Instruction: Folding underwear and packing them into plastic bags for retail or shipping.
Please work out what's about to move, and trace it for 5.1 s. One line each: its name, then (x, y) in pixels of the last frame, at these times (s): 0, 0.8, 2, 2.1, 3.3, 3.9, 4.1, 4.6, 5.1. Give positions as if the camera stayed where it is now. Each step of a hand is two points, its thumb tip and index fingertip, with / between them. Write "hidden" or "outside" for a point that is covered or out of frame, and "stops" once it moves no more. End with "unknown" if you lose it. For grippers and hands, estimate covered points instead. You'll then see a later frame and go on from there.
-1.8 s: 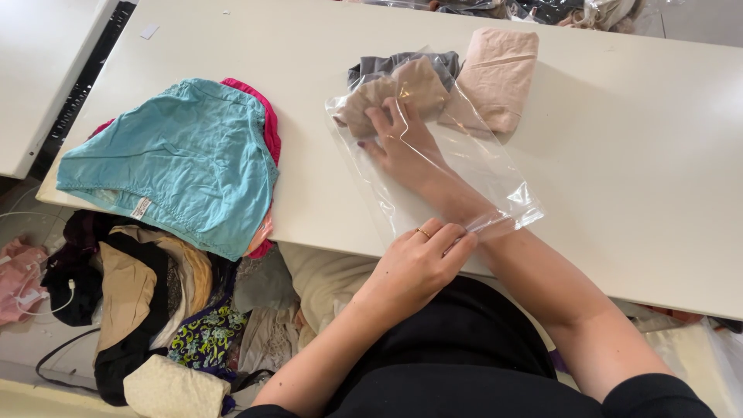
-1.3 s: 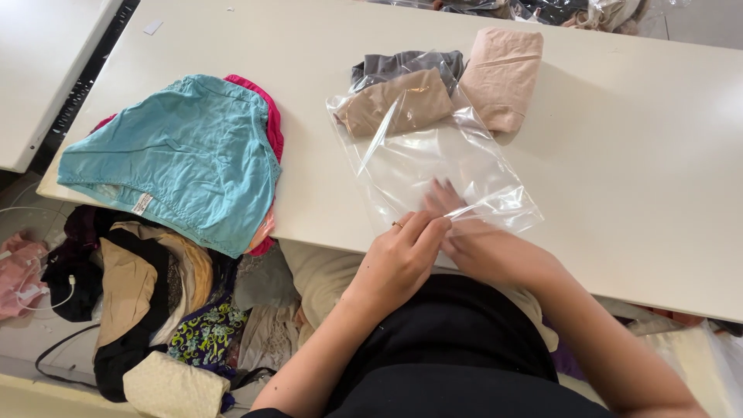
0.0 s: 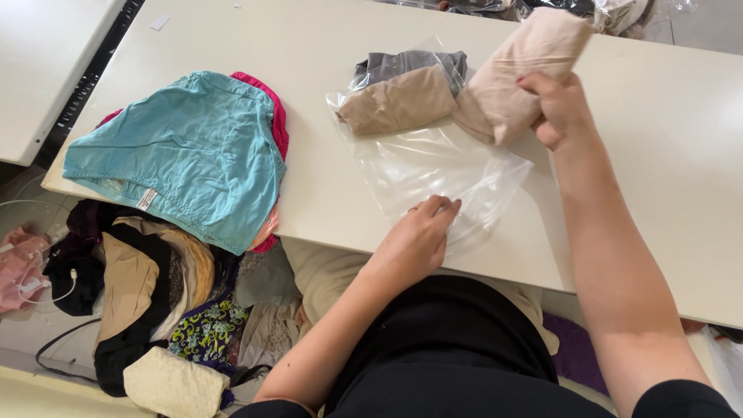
clear plastic bag: (424, 149) (428, 152) (418, 158) (416, 158) (469, 170) (458, 165) (456, 163) (450, 162) (448, 160)
pale pink folded underwear: (522, 74) (528, 261) (483, 270) (480, 259) (471, 176) (458, 174) (448, 155) (432, 153) (429, 145)
left hand: (436, 231)/(457, 203) (485, 232)/(492, 185) (453, 235)/(491, 213) (469, 236)/(501, 208) (474, 273)/(510, 246) (463, 263)/(501, 233) (469, 266)/(507, 238) (463, 263)/(503, 235) (485, 285)/(524, 262)
right hand: (519, 80)/(523, 68) (538, 241)/(499, 201) (472, 227)/(472, 209) (484, 222)/(483, 221) (483, 205)/(497, 191) (457, 208)/(449, 182) (455, 191)/(442, 156) (418, 201)/(416, 168) (452, 236)/(451, 183)

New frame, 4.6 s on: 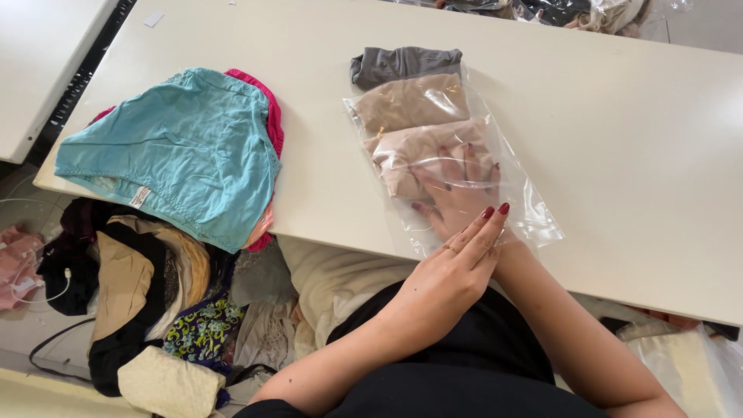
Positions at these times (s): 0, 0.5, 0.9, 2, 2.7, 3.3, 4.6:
clear plastic bag: (447, 163) (445, 160) (447, 172) (439, 168) (382, 150) stops
tan folded underwear: (411, 102) (411, 102) (411, 102) (411, 102) (333, 88) (345, 96) (345, 96)
pale pink folded underwear: (430, 153) (426, 145) (425, 140) (425, 140) (364, 124) (381, 139) (381, 139)
grey folded underwear: (405, 65) (405, 65) (405, 65) (438, 57) (521, 174) (530, 188) (480, 242)
left hand: (460, 264)/(500, 236) (482, 286)/(521, 263) (459, 202)/(455, 151) (446, 195)/(439, 145) (394, 169)/(382, 124) (437, 231)/(436, 213) (409, 222)/(441, 182)
right hand: (415, 202)/(413, 169) (449, 237)/(449, 184) (519, 309)/(502, 265) (456, 73)/(458, 61) (537, 174)/(538, 170) (524, 187)/(534, 193) (480, 228)/(462, 220)

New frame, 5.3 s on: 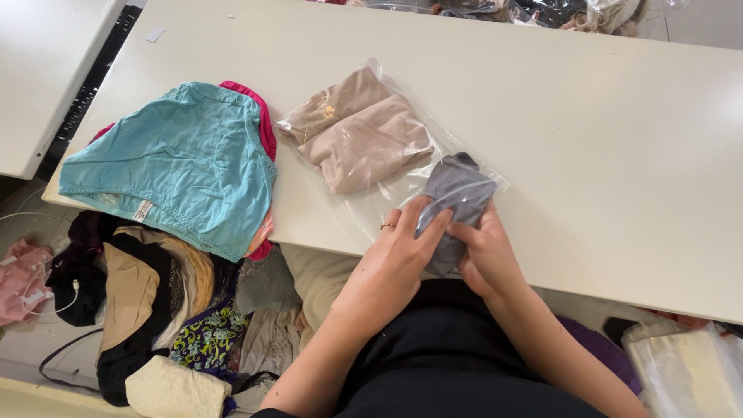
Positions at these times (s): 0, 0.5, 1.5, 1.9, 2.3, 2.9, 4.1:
clear plastic bag: (388, 160) (390, 160) (392, 161) (388, 162) (393, 156) (402, 155) (409, 154)
tan folded underwear: (333, 103) (333, 103) (333, 103) (333, 103) (346, 101) (357, 94) (357, 101)
pale pink folded underwear: (369, 144) (369, 144) (369, 144) (369, 144) (379, 144) (388, 137) (389, 140)
grey folded underwear: (453, 207) (433, 183) (416, 192) (416, 192) (420, 184) (426, 185) (434, 183)
left hand: (397, 261)/(440, 213) (417, 248)/(466, 213) (431, 258)/(470, 213) (456, 237)/(454, 192) (455, 238)/(463, 197) (412, 264)/(418, 248) (428, 235)/(423, 249)
right hand: (444, 226)/(463, 186) (436, 223)/(439, 204) (482, 238)/(460, 235) (548, 244)/(557, 208) (466, 224)/(479, 186) (471, 223)/(491, 185) (439, 229)/(441, 243)

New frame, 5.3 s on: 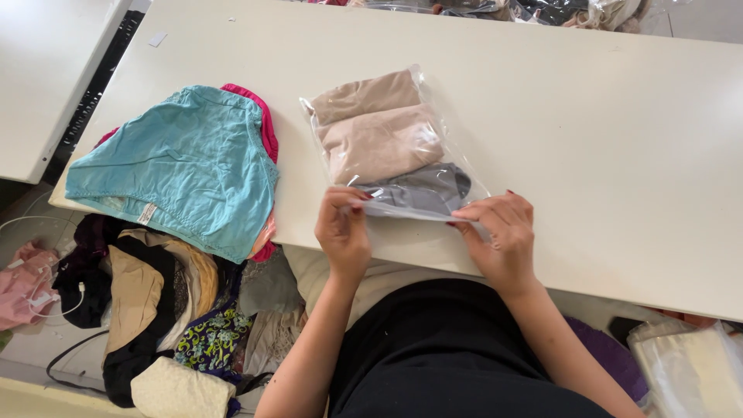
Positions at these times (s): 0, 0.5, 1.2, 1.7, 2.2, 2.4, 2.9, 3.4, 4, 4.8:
clear plastic bag: (389, 149) (385, 150) (392, 149) (400, 149) (405, 152) (406, 152) (409, 153) (419, 172) stops
tan folded underwear: (365, 95) (368, 94) (371, 95) (374, 96) (380, 98) (380, 98) stops
pale pink folded underwear: (381, 143) (378, 143) (385, 142) (392, 142) (399, 145) (399, 144) (401, 146) (417, 153) stops
grey folded underwear: (414, 189) (405, 190) (417, 190) (428, 190) (435, 192) (436, 191) (438, 193) (434, 210) stops
left hand: (356, 198)/(363, 205) (336, 189)/(346, 194) (359, 193)/(369, 201) (381, 201)/(385, 209) (393, 206)/(394, 216) (396, 206)/(396, 217) (417, 237)/(413, 215) (420, 121)/(409, 74) (419, 103)/(418, 74) (421, 106)/(420, 77)
right hand: (451, 217)/(456, 218) (470, 214)/(475, 218) (464, 218)/(468, 224) (451, 224)/(457, 217) (464, 217)/(469, 221) (445, 227)/(453, 221) (451, 220)/(454, 224) (445, 152)/(444, 105) (398, 200)/(403, 139) (401, 194)/(404, 141)

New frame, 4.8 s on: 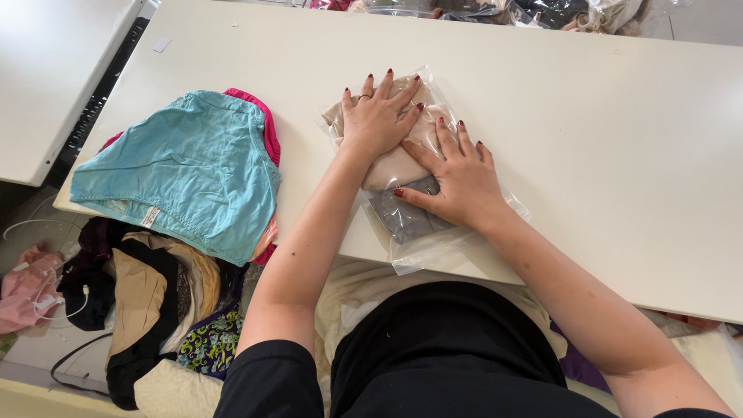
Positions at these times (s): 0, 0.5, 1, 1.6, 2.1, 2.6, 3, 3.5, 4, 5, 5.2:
clear plastic bag: (418, 168) (419, 168) (418, 167) (418, 166) (419, 167) (417, 167) (423, 151) (460, 14) hidden hidden hidden
tan folded underwear: (377, 102) (377, 102) (377, 102) (377, 102) (377, 102) (377, 102) (389, 84) hidden hidden hidden hidden
pale pink folded underwear: (406, 153) (406, 153) (406, 153) (406, 153) (406, 153) (406, 153) (404, 129) (422, 3) hidden hidden hidden
grey folded underwear: (427, 207) (427, 207) (427, 207) (427, 207) (427, 207) (427, 207) (430, 183) (470, 18) hidden hidden hidden
light blue lace-trimmed underwear: (192, 174) (192, 174) (192, 174) (192, 174) (192, 174) (192, 174) (192, 174) (192, 174) (192, 174) (361, 62) (457, 110)
left hand: (419, 106)/(418, 78) (422, 107)/(418, 80) (420, 106)/(419, 81) (422, 106)/(417, 79) (428, 124)/(433, 95) (425, 128)/(429, 100) (344, 69)/(349, 50) (347, 78)/(349, 53) (379, 105)/(369, 77) (318, 37)/outside (342, 20)/outside
right hand: (400, 193)/(403, 141) (399, 200)/(399, 140) (381, 256)/(358, 218) (382, 256)/(357, 215) (419, 178)/(434, 128) (411, 184)/(427, 132) (397, 236)/(378, 183) (485, 79)/(459, 37) (508, 224)/(500, 186) (546, 223)/(550, 190) (532, 215)/(534, 184)

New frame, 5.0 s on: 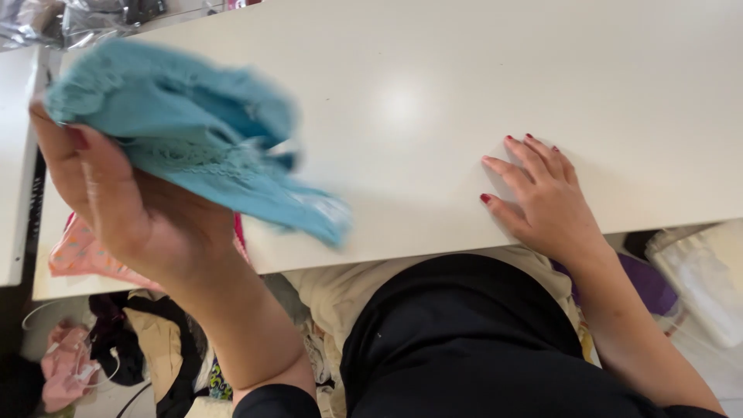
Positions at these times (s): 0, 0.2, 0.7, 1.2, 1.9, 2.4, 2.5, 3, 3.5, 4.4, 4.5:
light blue lace-trimmed underwear: (186, 128) (336, 127) (386, 121) (301, 158) stops
clear plastic bag: hidden hidden hidden hidden (556, 107) (673, 16) (627, 33) (437, 125) (478, 128) (469, 100) (469, 103)
left hand: (96, 137)/(54, 87) (158, 83)/(115, 43) (328, 171)/(314, 133) (236, 245)/(202, 221) (242, 244)/(211, 223) (252, 232)/(223, 205) (259, 223)/(231, 196) (278, 231)/(251, 212) (418, 199)/(426, 197) (460, 192)/(456, 185) (446, 188)/(451, 194)
right hand: (491, 200)/(489, 162) (473, 196)/(468, 161) (423, 167)/(408, 145) outside (566, 122)/(557, 123) outside/(686, 13) (621, 15)/(608, 19) (436, 221)/(436, 172) (535, 193)/(518, 171) (533, 195)/(511, 176) (526, 198)/(505, 179)

